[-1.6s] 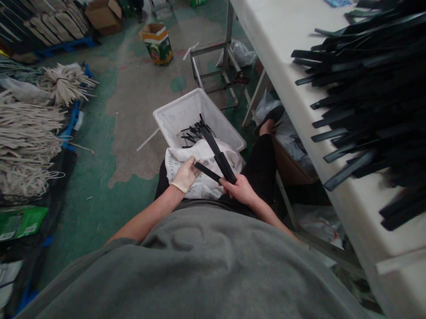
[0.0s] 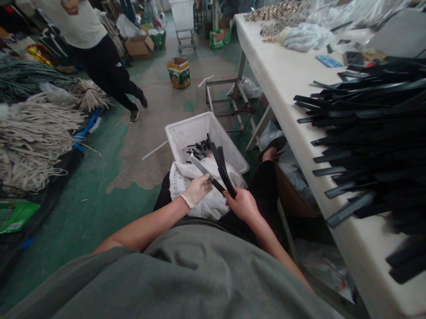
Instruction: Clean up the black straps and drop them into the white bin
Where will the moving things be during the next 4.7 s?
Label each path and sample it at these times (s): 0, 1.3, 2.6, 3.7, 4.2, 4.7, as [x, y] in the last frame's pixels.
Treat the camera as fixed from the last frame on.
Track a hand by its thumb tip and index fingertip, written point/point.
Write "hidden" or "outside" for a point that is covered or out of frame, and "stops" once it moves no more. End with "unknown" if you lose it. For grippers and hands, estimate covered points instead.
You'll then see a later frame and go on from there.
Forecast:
bunch of black straps: [224, 171] [222, 169] [253, 162] [287, 154] [268, 141] [273, 164]
single black strap: [214, 182] [217, 186] [208, 211] [235, 192] [221, 142] hidden
clear plastic sleeve: [200, 165] [210, 177] [201, 200] [231, 207] [216, 136] hidden
left hand: [213, 176]/[213, 178] [217, 181]/[217, 183] [210, 177]/[212, 174] [224, 199]/[225, 201] [214, 132]/[209, 126] [231, 205]/[227, 200]
right hand: [223, 190]/[225, 199] [221, 190]/[223, 196] [241, 176]/[237, 169] [263, 178]/[263, 183] [258, 166]/[256, 166] [259, 184]/[257, 184]

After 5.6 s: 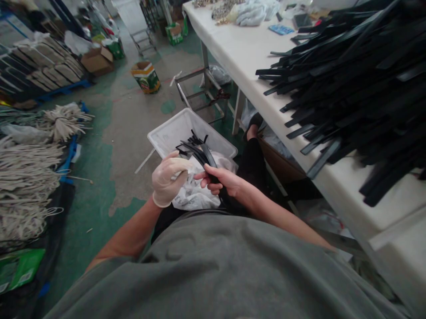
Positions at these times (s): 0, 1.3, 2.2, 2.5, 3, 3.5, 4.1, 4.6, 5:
bunch of black straps: [207, 160] [210, 132] [216, 126] [222, 119] [225, 124] [226, 153] [215, 163] stops
single black strap: hidden hidden hidden hidden hidden [220, 161] [211, 175] stops
clear plastic sleeve: [187, 175] [202, 161] [206, 172] [210, 168] [206, 163] [138, 160] [161, 174] [160, 177] [163, 181]
left hand: [189, 170]/[187, 170] [204, 156]/[202, 159] [210, 181]/[207, 181] [210, 193]/[208, 193] [200, 184]/[196, 183] [175, 137]/[179, 147] [201, 159]/[203, 165] stops
right hand: [204, 166]/[201, 178] [203, 153]/[207, 154] [212, 148]/[213, 148] [215, 144]/[216, 145] [216, 145]/[218, 148] [227, 169]/[223, 176] [217, 183]/[219, 190] stops

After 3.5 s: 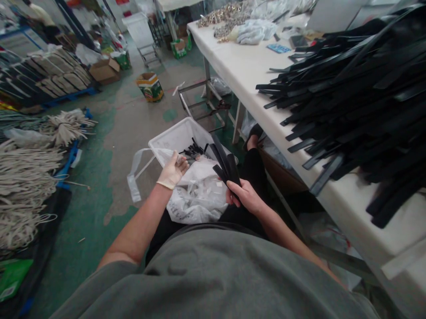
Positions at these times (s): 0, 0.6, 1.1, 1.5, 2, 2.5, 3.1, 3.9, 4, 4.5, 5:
bunch of black straps: [226, 166] [215, 175] [216, 174] [214, 173] [212, 175] [224, 169] [214, 160] [213, 165] [217, 169] [213, 166] [192, 205]
single black strap: [220, 174] [210, 187] [212, 187] [211, 186] [212, 188] [212, 182] [207, 173] [214, 184] [214, 185] [211, 187] [204, 191]
clear plastic sleeve: [136, 170] [159, 185] [158, 187] [161, 191] [159, 190] [163, 181] [194, 164] [199, 174] [197, 174] [196, 173] [194, 187]
left hand: [175, 147]/[178, 157] [201, 170]/[203, 175] [200, 173]/[201, 178] [200, 173]/[201, 177] [203, 175]/[203, 181] [197, 168]/[198, 173] [208, 169]/[211, 175] [210, 174]/[213, 180] [207, 174]/[210, 178] [202, 172]/[208, 175] [207, 183]/[214, 184]
right hand: [227, 182]/[222, 189] [217, 196]/[218, 203] [218, 196]/[219, 201] [217, 194]/[218, 200] [215, 195]/[217, 201] [223, 189]/[227, 198] [219, 182]/[222, 193] [217, 186]/[219, 193] [218, 188]/[221, 196] [215, 186]/[217, 191] [216, 189]/[206, 189]

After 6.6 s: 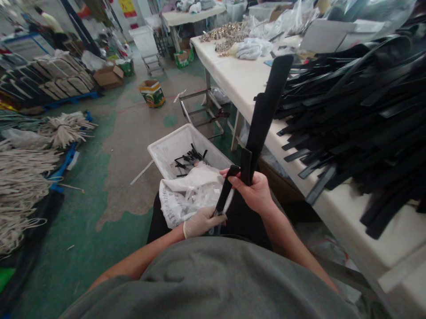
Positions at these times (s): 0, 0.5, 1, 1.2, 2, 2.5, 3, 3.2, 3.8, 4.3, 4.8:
bunch of black straps: [260, 128] [260, 139] [245, 162] [240, 164] [225, 165] [231, 136] [234, 136] [222, 141] [215, 172] [211, 174] [210, 175]
single black strap: [225, 193] [193, 166] hidden hidden hidden hidden hidden hidden hidden hidden hidden
clear plastic sleeve: [216, 227] [181, 158] hidden hidden hidden hidden hidden hidden hidden hidden hidden
clear plastic sleeve: hidden hidden hidden hidden [207, 180] [210, 184] [212, 190] [210, 192] [193, 178] stops
left hand: [225, 218]/[225, 223] [166, 122]/[175, 125] [196, 189]/[186, 192] [193, 194]/[190, 197] [207, 178]/[208, 173] [212, 208]/[211, 203] [208, 224]/[210, 223] [209, 225]/[205, 230] [190, 168]/[191, 174] [197, 170]/[198, 175] [194, 172]/[196, 177]
right hand: [228, 177]/[223, 176] [248, 161]/[246, 160] [241, 180]/[240, 177] [233, 188]/[230, 186] [214, 182]/[210, 186] [215, 160]/[216, 163] [216, 155]/[218, 158] [215, 160]/[212, 165] [211, 190]/[214, 196] [210, 194]/[211, 199] [209, 195]/[210, 199]

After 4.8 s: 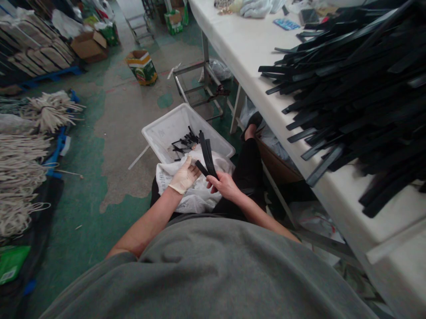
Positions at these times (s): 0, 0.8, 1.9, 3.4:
bunch of black straps: [208, 158] [209, 160] [206, 153] [240, 153]
single black strap: [202, 169] [202, 169] [204, 166] [208, 215]
clear plastic sleeve: [193, 162] [189, 155] [196, 161] [193, 189]
left hand: [191, 155]/[194, 160] [197, 158]/[200, 163] [202, 163]/[205, 165] [193, 161]/[197, 160]
right hand: [208, 178]/[208, 183] [209, 174]/[211, 177] [208, 169]/[211, 171] [228, 169]/[222, 173]

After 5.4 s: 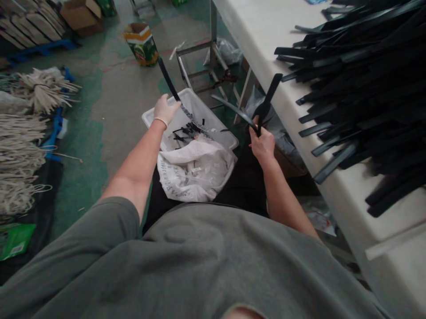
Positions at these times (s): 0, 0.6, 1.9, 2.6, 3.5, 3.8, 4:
bunch of black straps: hidden [250, 149] [227, 100] [209, 138] [200, 135] stops
clear plastic sleeve: hidden hidden [200, 158] [201, 169] [205, 170] stops
left hand: [180, 102]/[178, 102] [192, 165]/[190, 169] [198, 177]/[197, 181] [208, 171]/[204, 171] [210, 171]/[208, 176] stops

